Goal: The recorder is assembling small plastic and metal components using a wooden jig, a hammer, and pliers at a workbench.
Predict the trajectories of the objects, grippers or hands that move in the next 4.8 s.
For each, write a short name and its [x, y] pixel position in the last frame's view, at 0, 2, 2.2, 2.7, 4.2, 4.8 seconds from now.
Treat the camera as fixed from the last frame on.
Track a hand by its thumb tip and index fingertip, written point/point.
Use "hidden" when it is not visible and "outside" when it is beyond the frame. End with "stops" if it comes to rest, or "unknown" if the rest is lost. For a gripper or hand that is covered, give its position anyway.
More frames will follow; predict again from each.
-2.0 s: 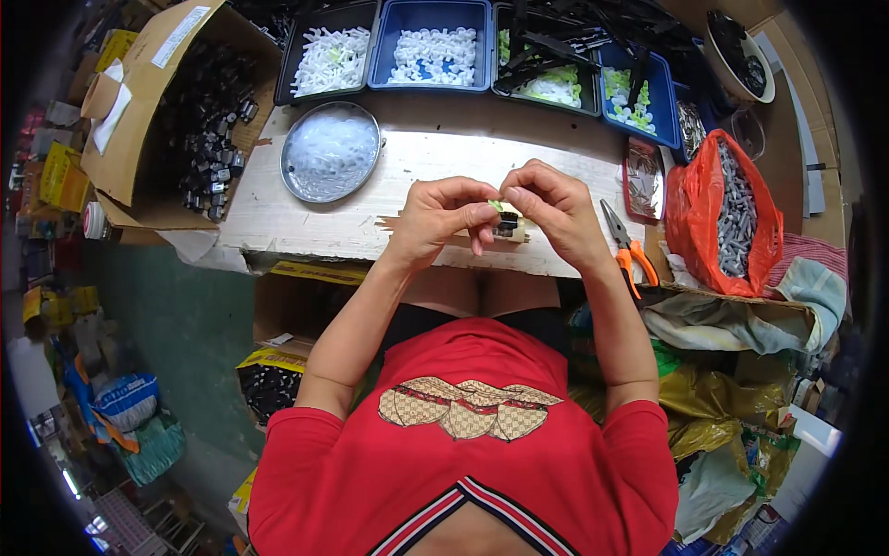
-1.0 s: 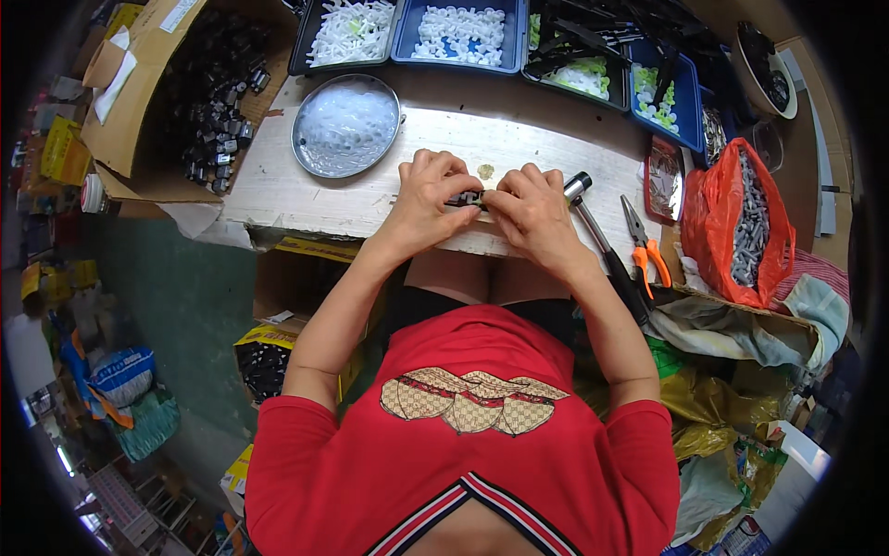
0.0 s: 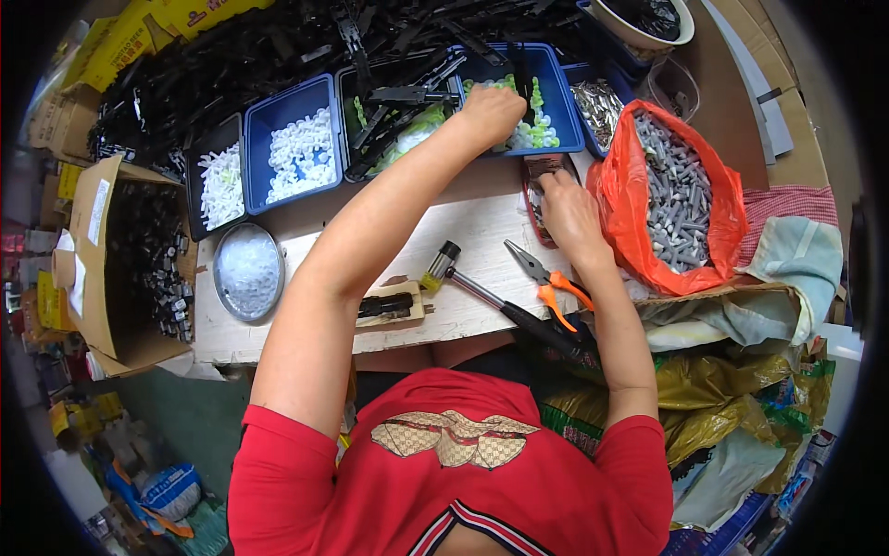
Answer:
left hand: [503, 115]/[505, 117] [350, 299]/[358, 288] [346, 307]/[346, 296] [367, 312]/[365, 307] [253, 179]/[252, 168] [227, 243]/[226, 231]
right hand: [550, 194]/[549, 186] [370, 304]/[361, 296] [379, 306]/[375, 303] [383, 303]/[380, 296] [666, 207]/[671, 195] [681, 209]/[691, 200]

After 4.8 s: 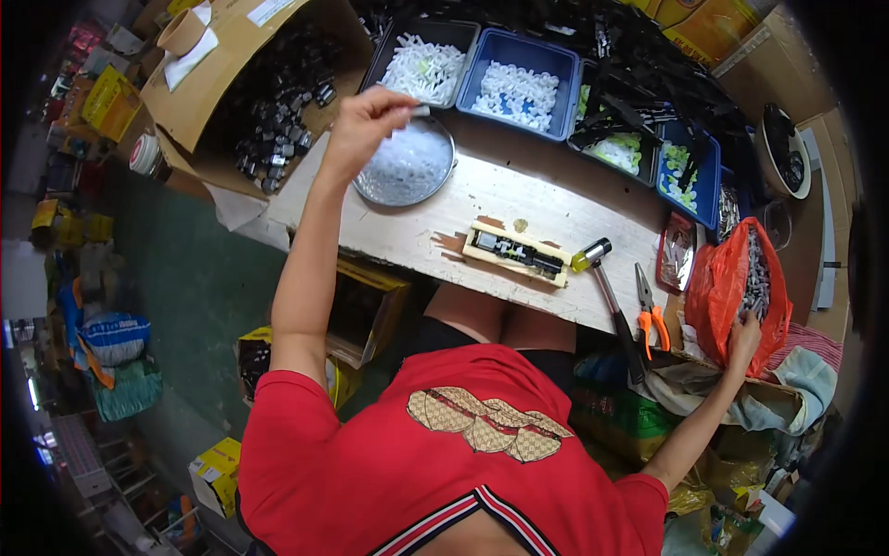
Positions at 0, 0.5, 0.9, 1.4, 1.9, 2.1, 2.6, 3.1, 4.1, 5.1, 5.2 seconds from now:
black plastic housing cover: hidden hidden hidden [690, 169] [690, 169] [690, 169] [690, 169] [690, 169] [690, 169] [726, 160] [717, 167]
grey plastic tube: hidden [723, 270] [557, 243] [518, 234] [554, 255] [555, 262] [542, 260] [540, 260] [541, 258] [549, 258] [549, 258]
white plastic plunger: [418, 110] [442, 154] [462, 193] [496, 224] [534, 247] [535, 254] [524, 253] [524, 254] [527, 252] hidden hidden
left hand: [410, 118]/[416, 108] [428, 169]/[430, 164] [449, 190]/[453, 181] [486, 216]/[489, 212] [506, 236]/[511, 222] [510, 257]/[516, 238] [511, 259]/[517, 240] [512, 258]/[516, 254] [514, 259]/[522, 254] [513, 257]/[521, 248] [512, 257]/[521, 246]
right hand: [737, 312]/[745, 311] [721, 272]/[727, 261] [569, 255]/[577, 241] [530, 248]/[539, 237] [565, 267]/[568, 254] [569, 273]/[571, 263] [555, 271]/[558, 262] [553, 266]/[562, 266] [553, 261]/[568, 270] [715, 168]/[714, 157] [703, 175]/[702, 161]

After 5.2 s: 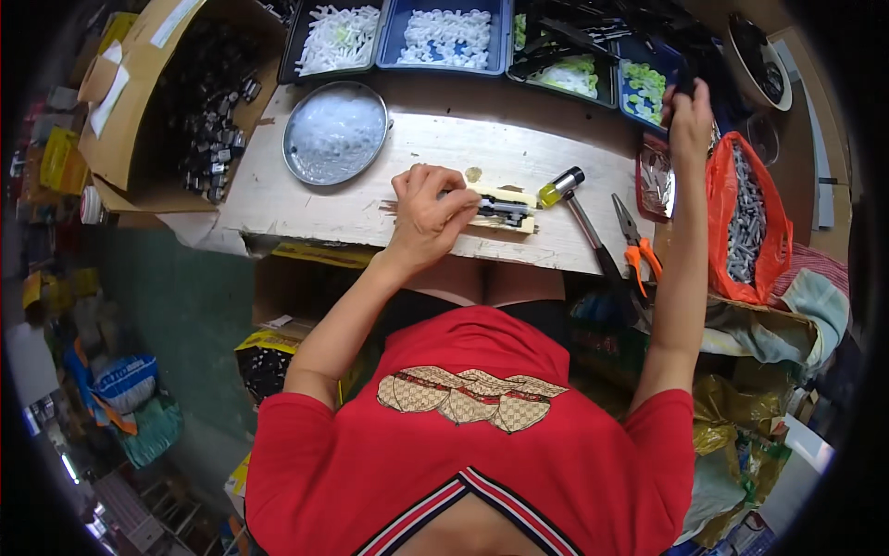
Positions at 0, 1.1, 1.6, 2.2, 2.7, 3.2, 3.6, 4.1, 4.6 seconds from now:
hammer with yellow and black head: [592, 235] [592, 235] [586, 230] [577, 255] [553, 255] [536, 220] [537, 211] [592, 250] [592, 250]
black plastic gearbox housing: [489, 210] [489, 210] [489, 210] [489, 210] [489, 210] [489, 210] [489, 210] [491, 202] [449, 224]
black plastic housing cover: [685, 81] [434, 207] [471, 211] [481, 211] [478, 213] [466, 209] [466, 209] [489, 202] [451, 234]
left hand: [470, 213]/[476, 200] [433, 213]/[438, 178] [431, 217]/[477, 204] [427, 212]/[477, 207] [438, 206]/[476, 196] [434, 209]/[450, 154] [416, 222]/[393, 159] [473, 212]/[493, 177] [460, 183]/[474, 170]
right hand: [671, 92]/[667, 78] [454, 212]/[448, 192] [575, 226]/[585, 204] [549, 238]/[551, 212] [532, 234]/[537, 220] [510, 201]/[506, 184] [516, 181]/[511, 167] [619, 243]/[625, 220] [627, 272]/[631, 248]

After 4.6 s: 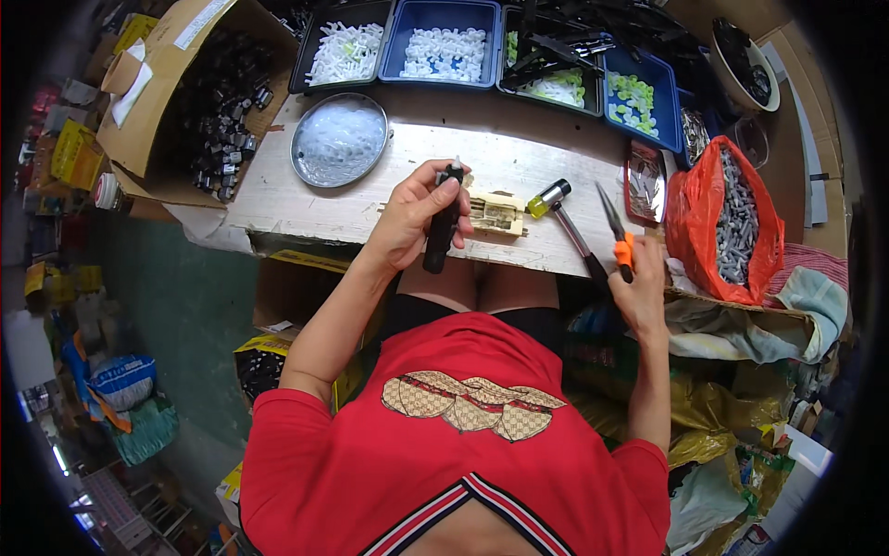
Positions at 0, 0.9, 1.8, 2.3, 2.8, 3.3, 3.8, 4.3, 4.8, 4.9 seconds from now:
orange-handled pliers: [622, 246] [524, 258] [621, 234] stops
black plastic gearbox housing: [443, 222] [432, 256] hidden hidden hidden hidden hidden hidden hidden hidden
black plastic gearbox housing: hidden hidden hidden hidden hidden outside [471, 209] [462, 206] [450, 205] [449, 205]
black plastic housing cover: [442, 225] [429, 259] hidden hidden hidden hidden hidden hidden hidden hidden
small silver motor: hidden hidden hidden hidden hidden [254, 174] [264, 184] [323, 184] [410, 195] [422, 201]
left hand: [452, 182]/[466, 171] [462, 223]/[470, 227] [268, 226]/[272, 232] [253, 139]/[243, 133] [269, 164]/[262, 149] [275, 177]/[264, 163] [285, 183]/[279, 166] [341, 190]/[339, 168] [428, 200]/[429, 177] [437, 206]/[439, 185]
right hand: [618, 273]/[621, 249] [547, 290]/[530, 256] [615, 251]/[632, 234] [505, 6]/outside outside [558, 18]/outside [480, 218]/[487, 205] [435, 234]/[437, 188] [467, 192]/[461, 189] [464, 195]/[460, 191]

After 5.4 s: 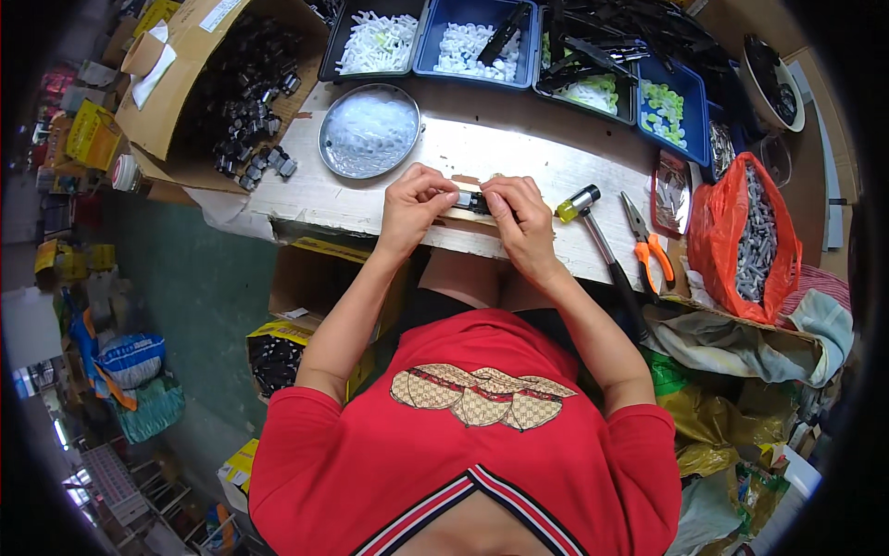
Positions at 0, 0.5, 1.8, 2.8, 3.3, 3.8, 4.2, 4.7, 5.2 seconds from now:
black plastic gearbox housing: [481, 203] [498, 209] stops
small white gear: hidden hidden [474, 138] [502, 214] [492, 206] [492, 190] [478, 199] hidden hidden
left hand: [456, 198]/[455, 184] [458, 110]/[459, 101] [461, 131]/[475, 126] [498, 218]/[504, 186] [491, 213]/[495, 185] [487, 200]/[492, 183] [471, 199]/[476, 183] [477, 201]/[480, 185] [580, 97]/[582, 97]
right hand: [491, 197]/[490, 194] [645, 180]/[646, 168] [668, 198]/[668, 191] [511, 203]/[510, 191] [502, 202]/[500, 191] [503, 199]/[505, 194] [491, 202]/[488, 197] [540, 188]/[537, 179] [677, 209]/[673, 207]

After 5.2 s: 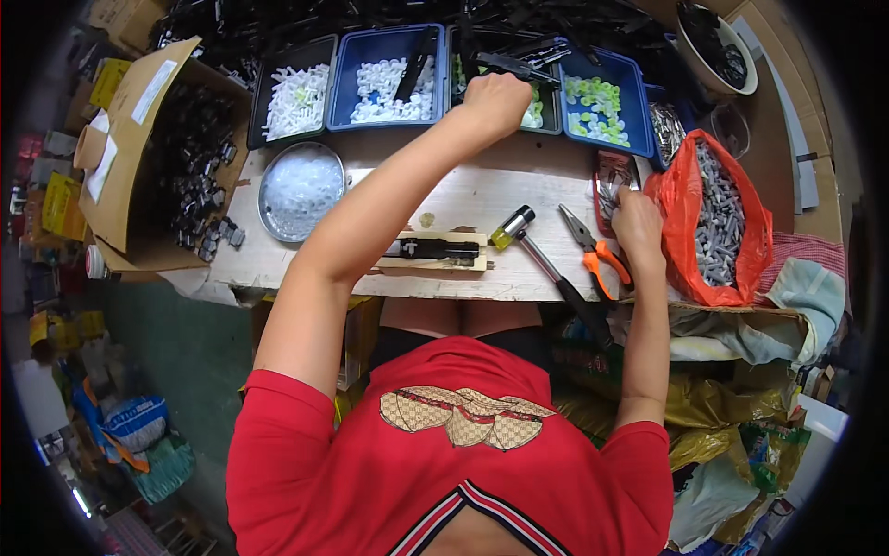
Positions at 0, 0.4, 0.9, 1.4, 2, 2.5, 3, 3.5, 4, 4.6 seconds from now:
small green gear: hidden hidden hidden [454, 230] [419, 232] [421, 246] hidden hidden hidden hidden
small pale gear: hidden hidden hidden hidden hidden hidden hidden hidden [574, 129] [464, 236]
thin metal axle pin: hidden hidden hidden hidden hidden hidden hidden hidden [616, 185] [469, 225]
left hand: [504, 112]/[506, 111] [493, 105]/[501, 107] [504, 86]/[510, 87] [444, 234]/[458, 217] [408, 233]/[416, 225] [415, 260]/[414, 234] [444, 235]/[445, 220] [574, 121]/[575, 122] [568, 138]/[568, 136] [456, 242]/[454, 229]
right hand: [628, 205]/[624, 202] [623, 214]/[619, 210] [619, 202]/[617, 186] [471, 216]/[466, 217] [433, 238]/[429, 229] [436, 254]/[433, 248] [572, 192]/[573, 187] [610, 205]/[607, 196] [615, 188]/[615, 177] [478, 216]/[476, 203]

